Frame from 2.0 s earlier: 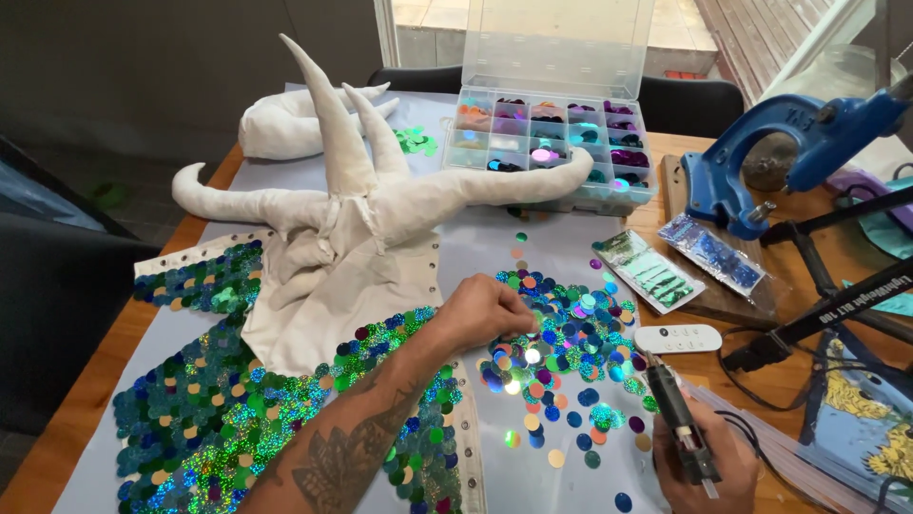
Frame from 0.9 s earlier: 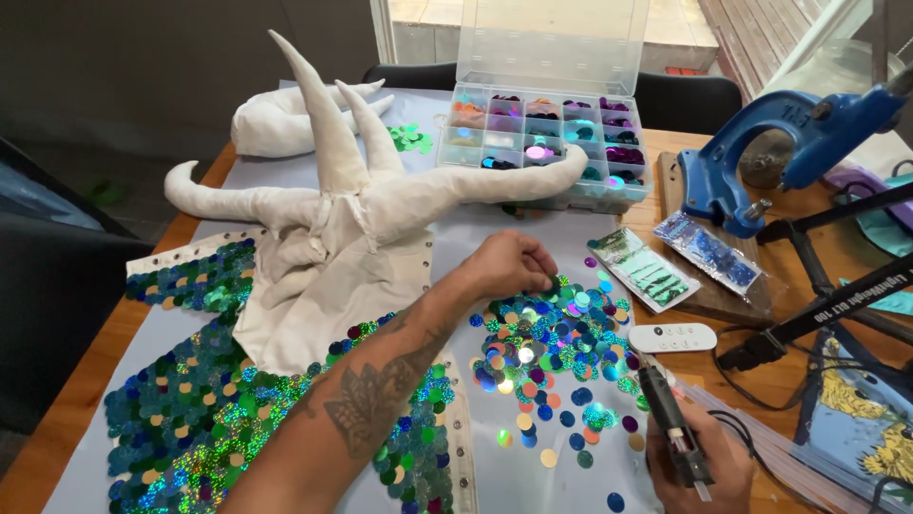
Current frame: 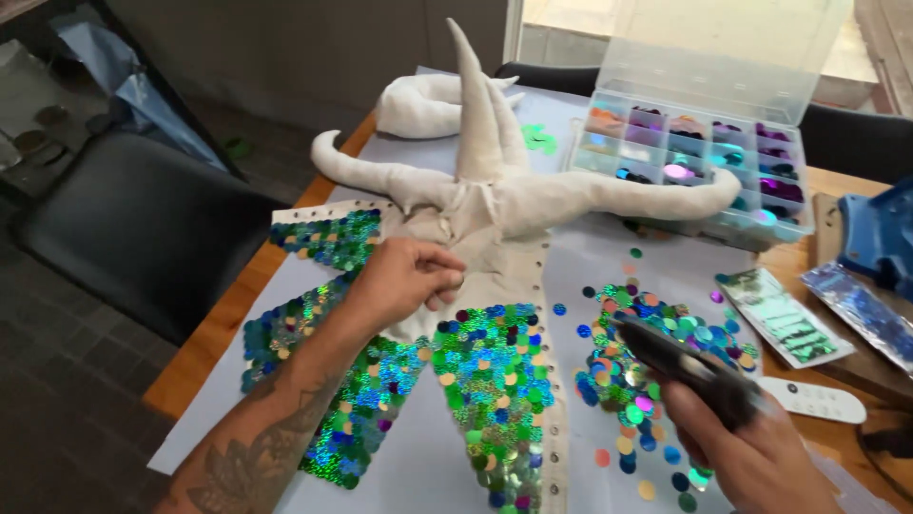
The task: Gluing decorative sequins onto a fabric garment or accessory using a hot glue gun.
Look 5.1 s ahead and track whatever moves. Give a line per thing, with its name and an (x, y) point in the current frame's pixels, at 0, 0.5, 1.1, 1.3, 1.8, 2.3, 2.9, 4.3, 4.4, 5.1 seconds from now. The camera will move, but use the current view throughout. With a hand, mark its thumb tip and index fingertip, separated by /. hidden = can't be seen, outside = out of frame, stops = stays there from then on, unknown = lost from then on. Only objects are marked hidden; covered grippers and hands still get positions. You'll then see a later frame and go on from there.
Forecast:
black hot glue gun: (692, 371) (493, 302) (485, 300) (484, 303) (541, 316) (601, 363) (654, 390) (742, 415) (746, 412) (766, 418)
dark green sequin: (543, 313) (441, 308) (446, 309) (447, 312) (445, 314) (443, 320) (450, 317) hidden hidden hidden
left hand: (458, 278)/(464, 271) (438, 306)/(435, 302) (439, 308)/(437, 304) (440, 309)/(438, 305) (443, 313)/(437, 308) (445, 314)/(439, 306) (442, 308)/(432, 297) (416, 327)/(451, 312) (414, 326)/(451, 310) (417, 312)/(468, 305)
right hand: (678, 395)/(676, 378) (479, 311)/(513, 346) (472, 310)/(518, 345) (471, 314)/(523, 346) (533, 321)/(543, 372) (595, 362)/(589, 408) (660, 393)/(644, 423) (749, 427)/(720, 409) (750, 429)/(722, 414) (774, 438)/(746, 411)

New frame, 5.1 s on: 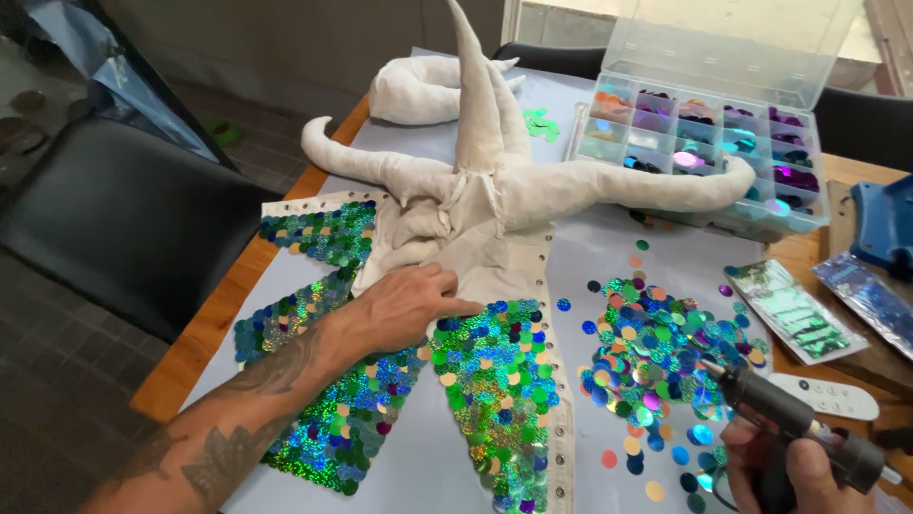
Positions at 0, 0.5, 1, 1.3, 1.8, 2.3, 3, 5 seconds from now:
black hot glue gun: (792, 418) (892, 434) (848, 433) (843, 427) (655, 385) (495, 306) (483, 301) hidden
orange sequin: hidden hidden hidden hidden (475, 282) (439, 311) (445, 310) hidden
left hand: (429, 312)/(483, 304) (571, 345)/(569, 339) (608, 385)/(603, 371) (633, 375)/(630, 370) (473, 297)/(479, 284) (433, 307)/(435, 306) (436, 309)/(439, 303) (431, 346)/(445, 314)
right hand: (803, 440)/(769, 410) (912, 466)/(843, 406) (856, 457)/(803, 405) (845, 444)/(803, 398) (641, 395)/(630, 405) (482, 312)/(508, 350) (468, 312)/(515, 343) unknown

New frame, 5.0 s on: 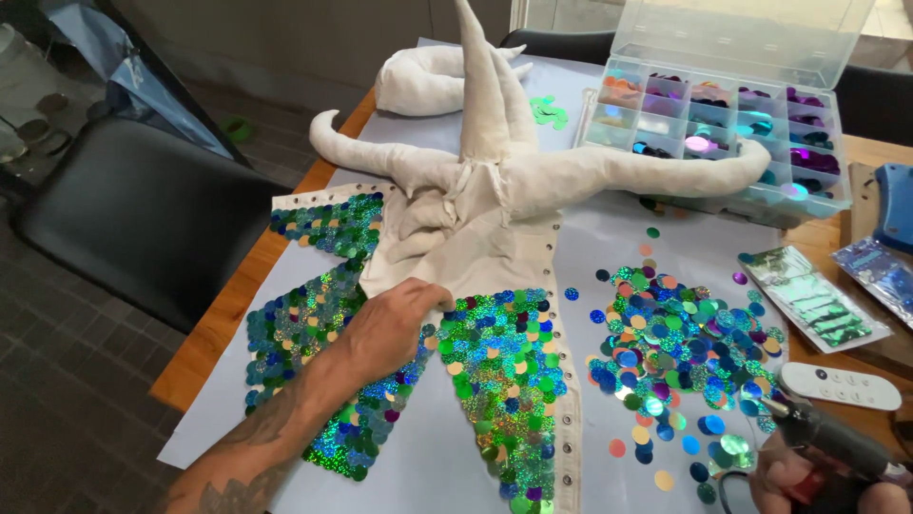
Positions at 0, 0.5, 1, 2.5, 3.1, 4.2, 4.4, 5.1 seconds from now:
black hot glue gun: hidden hidden (862, 453) (650, 449) (649, 424) (666, 390) (670, 368) (747, 296)
horned white fabric headpiece with sequins: (456, 238) (456, 238) (456, 238) (443, 250) (447, 251) (440, 262) (435, 262) (430, 267)
left hand: (433, 335)/(446, 302) (430, 330)/(444, 299) (408, 316)/(431, 285) (274, 332)/(268, 334) (286, 342)/(266, 331) (453, 167)/(424, 150) (444, 161)/(412, 145) (445, 158)/(411, 135)

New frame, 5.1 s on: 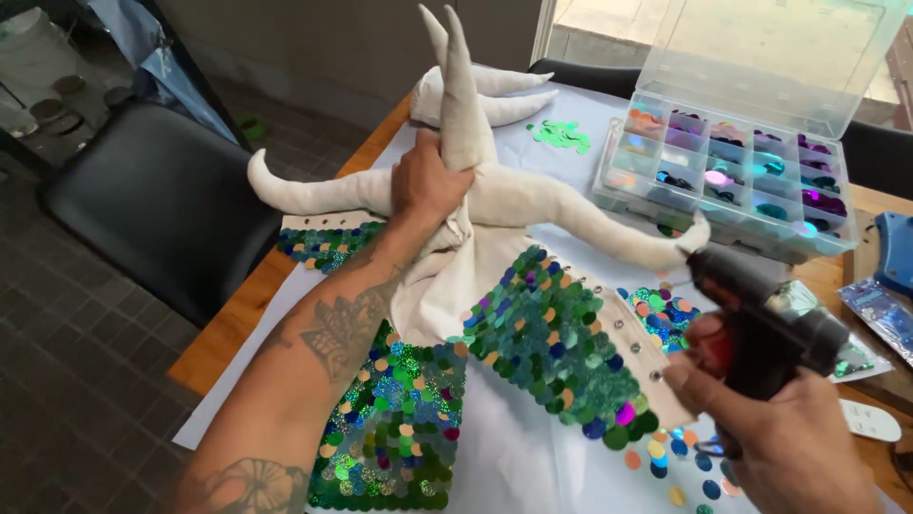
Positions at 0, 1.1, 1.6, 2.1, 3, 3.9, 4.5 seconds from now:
black hot glue gun: (763, 317) (704, 352) (702, 351) (709, 361) (516, 298) (517, 372) (507, 357)
horned white fabric headpiece with sequins: (448, 271) (451, 276) (443, 283) (434, 295) (439, 295) (429, 293) (419, 299)
left hand: (472, 166)/(440, 142) (420, 230)/(394, 213) (373, 366)/(327, 344) (354, 390)/(324, 389) (416, 304)/(392, 290) (384, 361)/(349, 337) (351, 350)/(326, 336)
right hand: (676, 372)/(698, 336) (686, 393)/(704, 377) (682, 390)/(700, 369) (682, 404)/(708, 383) (511, 321)/(508, 287) (516, 397)/(503, 358) (507, 384)/(498, 340)

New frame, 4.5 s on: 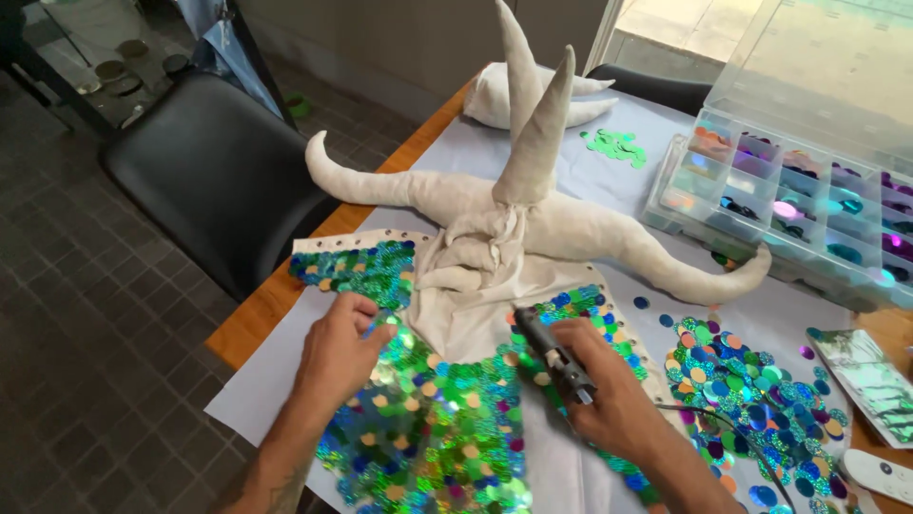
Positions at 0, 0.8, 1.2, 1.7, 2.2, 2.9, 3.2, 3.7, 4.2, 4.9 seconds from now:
black hot glue gun: (553, 357) (524, 353) (519, 356) (517, 356) (527, 356) (523, 359) (529, 353) (528, 354) (544, 357) (562, 351)
left hand: (394, 330)/(370, 313) (444, 334)/(413, 315) (420, 333)/(406, 326) (396, 379)/(428, 357) (402, 385)/(437, 363) (419, 384)/(441, 370) (410, 373)/(439, 343) (439, 321)/(435, 297) (420, 356)/(386, 327) (427, 358)/(447, 335)
right hand: (550, 384)/(547, 340) (515, 379)/(512, 340) (518, 387)/(505, 354) (518, 386)/(504, 355) (522, 383)/(514, 353) (528, 392)/(512, 355) (526, 382)/(515, 354) (526, 379)/(515, 356) (541, 384)/(530, 360) (547, 380)/(538, 335)

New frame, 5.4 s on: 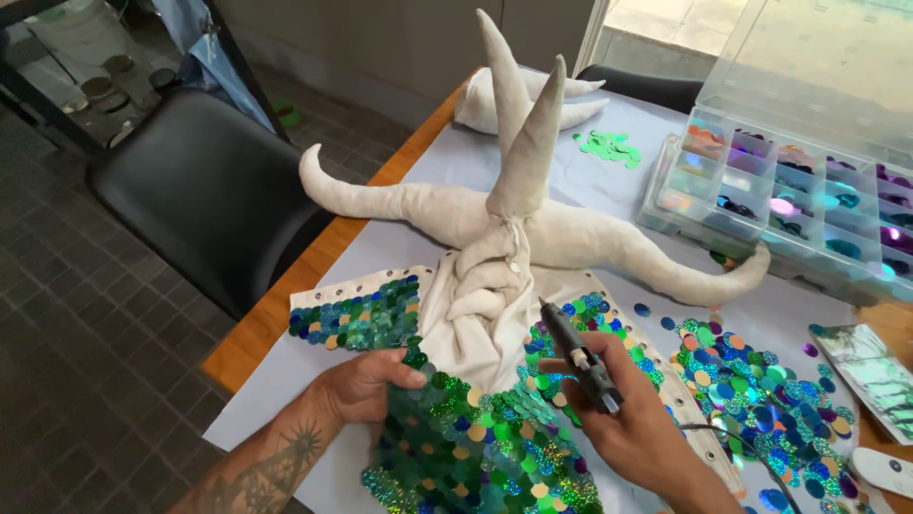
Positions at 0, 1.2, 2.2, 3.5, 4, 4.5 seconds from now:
black hot glue gun: (579, 358) (580, 379) (554, 390) (523, 398) (533, 394) (552, 381)
left hand: (417, 376)/(450, 361) (415, 376)/(453, 349) (412, 377)/(439, 365) (457, 390)/(448, 388) (452, 379)/(445, 377) (445, 443)/(447, 403)
right hand: (564, 388)/(562, 350) (544, 421)/(586, 366) (530, 437)/(559, 380) (523, 430)/(512, 390) (522, 410)/(523, 386) (535, 400)/(541, 376)

